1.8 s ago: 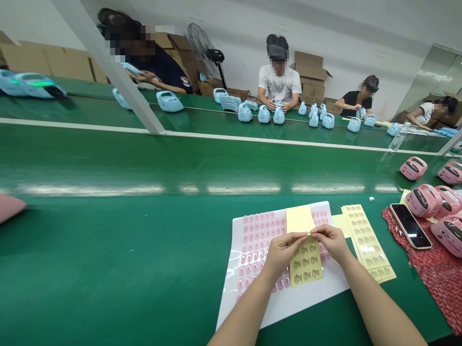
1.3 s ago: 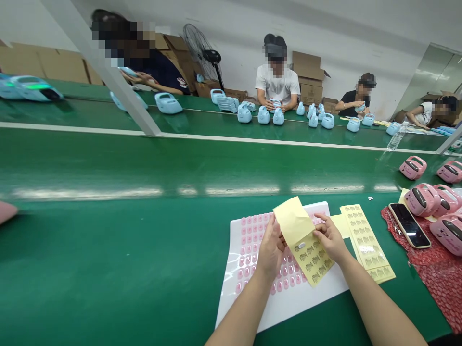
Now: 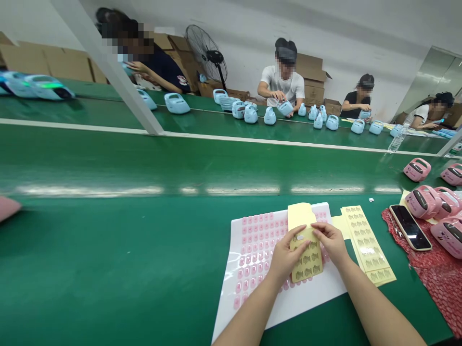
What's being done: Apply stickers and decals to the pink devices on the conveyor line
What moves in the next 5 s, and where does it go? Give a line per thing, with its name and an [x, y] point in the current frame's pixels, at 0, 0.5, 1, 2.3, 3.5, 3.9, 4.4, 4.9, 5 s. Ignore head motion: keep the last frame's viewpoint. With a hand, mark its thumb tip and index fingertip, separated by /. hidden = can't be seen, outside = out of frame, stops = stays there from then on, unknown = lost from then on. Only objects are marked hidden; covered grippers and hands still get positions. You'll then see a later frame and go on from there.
left hand: [309, 239]/[304, 225] [307, 241]/[306, 231] [305, 239]/[305, 235] [305, 236]/[302, 231] [307, 237]/[307, 232] [304, 232]/[299, 229] [304, 234]/[301, 229] [305, 236]/[302, 231] [305, 236]/[303, 233]

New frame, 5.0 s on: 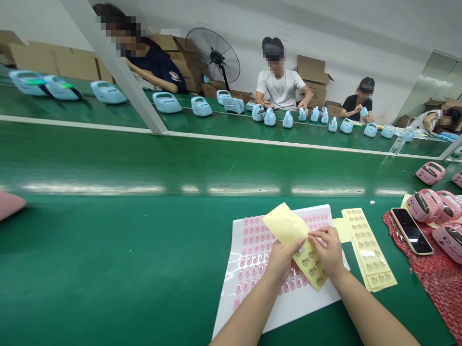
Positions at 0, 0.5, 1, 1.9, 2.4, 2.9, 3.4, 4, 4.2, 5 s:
yellow sticker sheet with fish-shaped decals: [297, 245] [303, 247] [298, 251] [302, 254] [301, 257] [301, 256] [298, 260] [303, 271] [303, 269] [313, 272]
left hand: [306, 238]/[304, 234] [309, 240]/[304, 238] [299, 229]/[298, 230] [298, 231]/[298, 231] [293, 228]/[293, 231] [292, 229]/[278, 215] [301, 237]/[296, 222] [304, 242]/[295, 223] [309, 244]/[299, 223] [303, 236]/[303, 239]
right hand: [312, 235]/[309, 235] [312, 236]/[310, 240] [310, 237]/[314, 244] [314, 234]/[311, 231] [313, 233]/[311, 230] [308, 239]/[307, 226] [305, 242]/[305, 225] [309, 242]/[310, 228] unknown

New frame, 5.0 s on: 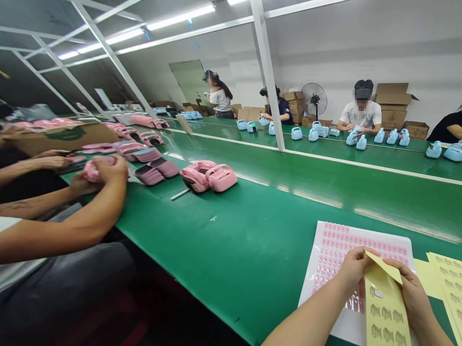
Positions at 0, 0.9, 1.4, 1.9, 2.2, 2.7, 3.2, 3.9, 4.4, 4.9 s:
left hand: [377, 253]/[376, 257] [379, 258]/[375, 262] [377, 257]/[369, 251] [378, 253]/[368, 246] [380, 258]/[372, 247] [379, 254]/[371, 247] [381, 259]/[374, 247] [380, 256]/[373, 248] [378, 255]/[373, 250] [375, 253]/[368, 246]
right hand: [388, 269]/[384, 264] [384, 268]/[382, 274] [384, 259]/[378, 251] [382, 256]/[380, 251] [381, 258]/[379, 253] [380, 260]/[379, 248] [382, 253]/[383, 266] [381, 253]/[380, 262] [381, 254]/[380, 258] [380, 257]/[380, 255]

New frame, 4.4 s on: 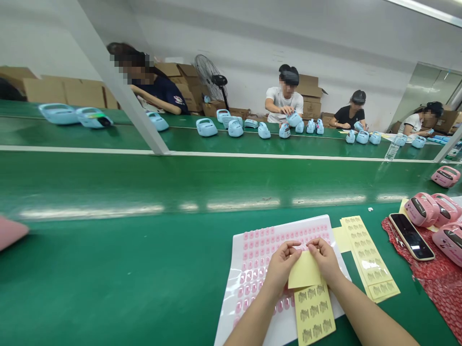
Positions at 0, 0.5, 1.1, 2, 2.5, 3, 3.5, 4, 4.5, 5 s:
yellow sticker sheet with fish-shaped decals: [311, 291] [310, 285] [308, 284] [298, 281] [303, 279] [306, 280] [305, 278] [307, 279] [313, 282] [310, 277]
left hand: [304, 249]/[301, 246] [302, 248]/[296, 244] [298, 245]/[293, 238] [289, 240]/[285, 241] [291, 240]/[296, 242] [298, 244]/[293, 240] [295, 243]/[290, 238] [299, 243]/[292, 238] [309, 253]/[307, 243] [304, 247]/[299, 242]
right hand: [307, 246]/[308, 249] [307, 249]/[308, 246] [309, 248]/[309, 245] [310, 249]/[304, 242] [314, 241]/[314, 252] [318, 237]/[317, 248] [315, 241]/[315, 239] [313, 243]/[309, 246] [313, 242]/[308, 248] [312, 246]/[307, 247]

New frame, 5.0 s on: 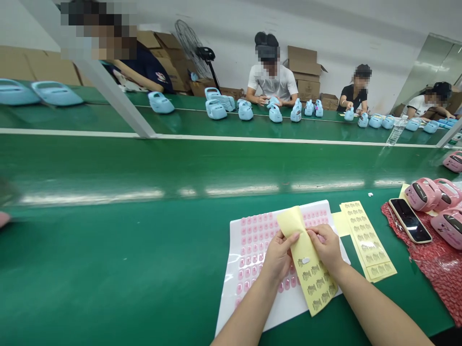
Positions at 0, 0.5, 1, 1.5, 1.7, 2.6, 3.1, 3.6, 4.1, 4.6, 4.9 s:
yellow sticker sheet with fish-shaped decals: [308, 259] [310, 262] [308, 260] [309, 263] [310, 264] [304, 262] [302, 263] [301, 264] [302, 267] [302, 263] [305, 262]
left hand: [302, 232]/[297, 226] [305, 236]/[301, 231] [303, 235]/[302, 231] [307, 237]/[305, 234] [308, 238]/[304, 232] [297, 229]/[290, 229] [296, 230]/[287, 225] [281, 225]/[270, 218] [275, 220]/[266, 218] [281, 222]/[271, 228] [281, 224]/[269, 221]
right hand: [310, 231]/[305, 231] [304, 237]/[298, 232] [303, 239]/[298, 233] [304, 240]/[299, 234] [303, 241]/[300, 233] [299, 242]/[303, 244] [299, 243]/[304, 248] [298, 247]/[303, 252] [297, 248]/[303, 254] [298, 245]/[304, 247] [299, 243]/[305, 246]

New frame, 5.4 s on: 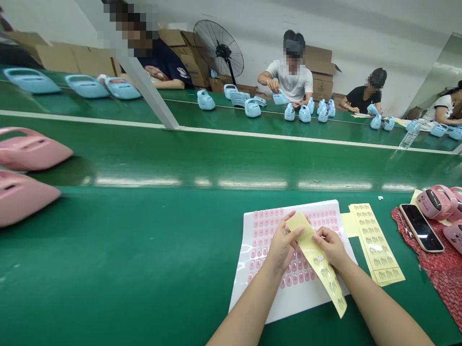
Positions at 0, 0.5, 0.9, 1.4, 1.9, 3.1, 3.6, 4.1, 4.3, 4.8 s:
yellow sticker sheet with fish-shaped decals: [318, 261] [318, 264] [317, 264] [314, 266] [316, 272] [321, 274] [321, 283] stops
left hand: [307, 229]/[299, 216] [316, 233]/[307, 228] [310, 231]/[300, 225] [301, 225]/[290, 217] [285, 216]/[281, 212] [323, 241]/[317, 229] [318, 234]/[315, 224] [319, 234]/[316, 227] [319, 233]/[316, 230] [316, 230]/[315, 233]
right hand: [312, 235]/[318, 244] [310, 238]/[316, 247] [309, 239]/[316, 246] [306, 243]/[315, 249] [306, 246]/[314, 250] [323, 227]/[326, 223] [317, 230]/[324, 237] stops

